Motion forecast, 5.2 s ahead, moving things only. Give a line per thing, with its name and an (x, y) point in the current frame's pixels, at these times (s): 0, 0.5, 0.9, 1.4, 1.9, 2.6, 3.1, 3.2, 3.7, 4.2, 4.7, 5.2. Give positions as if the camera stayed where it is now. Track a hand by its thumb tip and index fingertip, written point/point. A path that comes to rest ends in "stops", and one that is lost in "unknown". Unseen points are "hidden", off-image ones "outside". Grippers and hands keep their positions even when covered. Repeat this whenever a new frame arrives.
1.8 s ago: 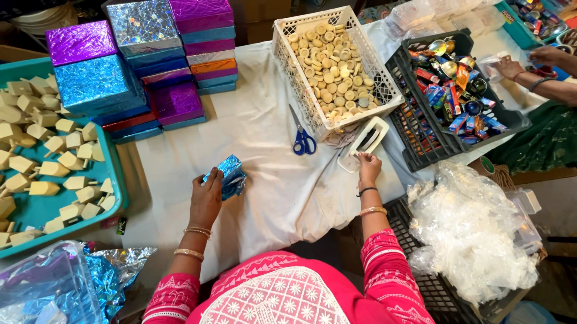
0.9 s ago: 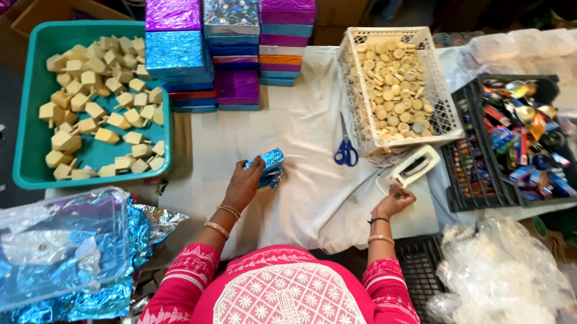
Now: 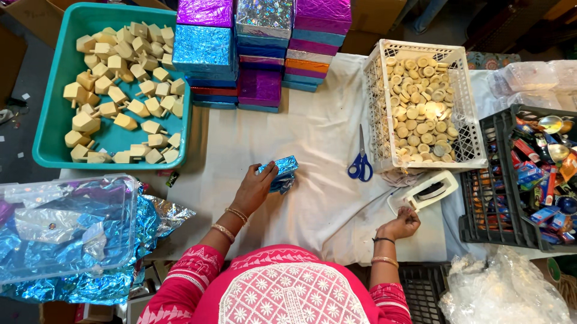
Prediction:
small box wrapped in blue foil: (281, 173) (282, 173) (282, 172) (283, 174) (277, 174) (279, 174) (282, 172) (282, 172) (281, 174) (280, 170) (286, 162) (282, 160)
left hand: (267, 183)/(276, 168) (268, 181)/(276, 166) (268, 180)/(276, 166) (267, 182)/(277, 168) (267, 183)/(277, 167) (267, 183)/(275, 168) (267, 182)/(275, 168) (267, 182)/(275, 168) (269, 182)/(275, 167) (276, 169)/(277, 153) (257, 168)/(244, 155) (267, 175)/(254, 151)
right hand: (414, 205)/(414, 209) (415, 205)/(413, 210) (396, 209)/(394, 212) (306, 169)/(308, 169) (283, 165)/(287, 165) (281, 165)/(289, 156) (299, 163)/(303, 161) (303, 163)/(303, 160) (293, 173)/(281, 163) (303, 183)/(306, 176) (292, 183)/(291, 174) (289, 171)/(293, 152)

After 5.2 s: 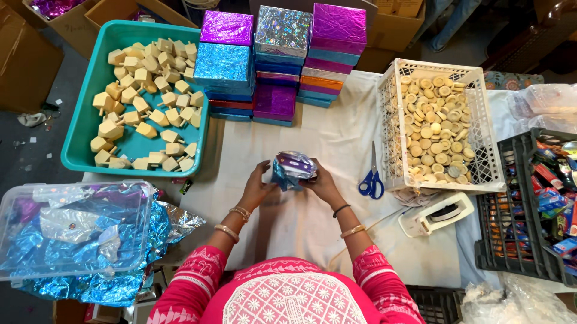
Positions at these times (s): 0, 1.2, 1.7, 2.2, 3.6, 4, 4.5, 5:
left hand: (277, 185)/(266, 161) (286, 167)/(293, 154) (289, 167)/(291, 159) (291, 165)/(288, 163) (282, 152)/(274, 153) (271, 162)/(276, 159) (285, 193)/(290, 185) (281, 190)/(289, 180)
right hand: (300, 182)/(305, 163) (297, 169)/(301, 163) (306, 159)/(307, 154) (286, 186)/(285, 179) (288, 180)/(286, 166) (288, 181)/(285, 169) (291, 184)/(284, 170) (292, 187)/(286, 170)

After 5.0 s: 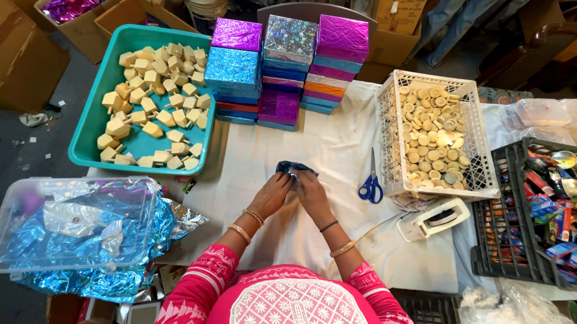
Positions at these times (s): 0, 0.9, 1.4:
left hand: (284, 190)/(292, 181) (289, 185)/(297, 169) (288, 184)/(294, 175)
right hand: (295, 187)/(291, 170) (306, 173)/(313, 164) (300, 175)/(305, 165)

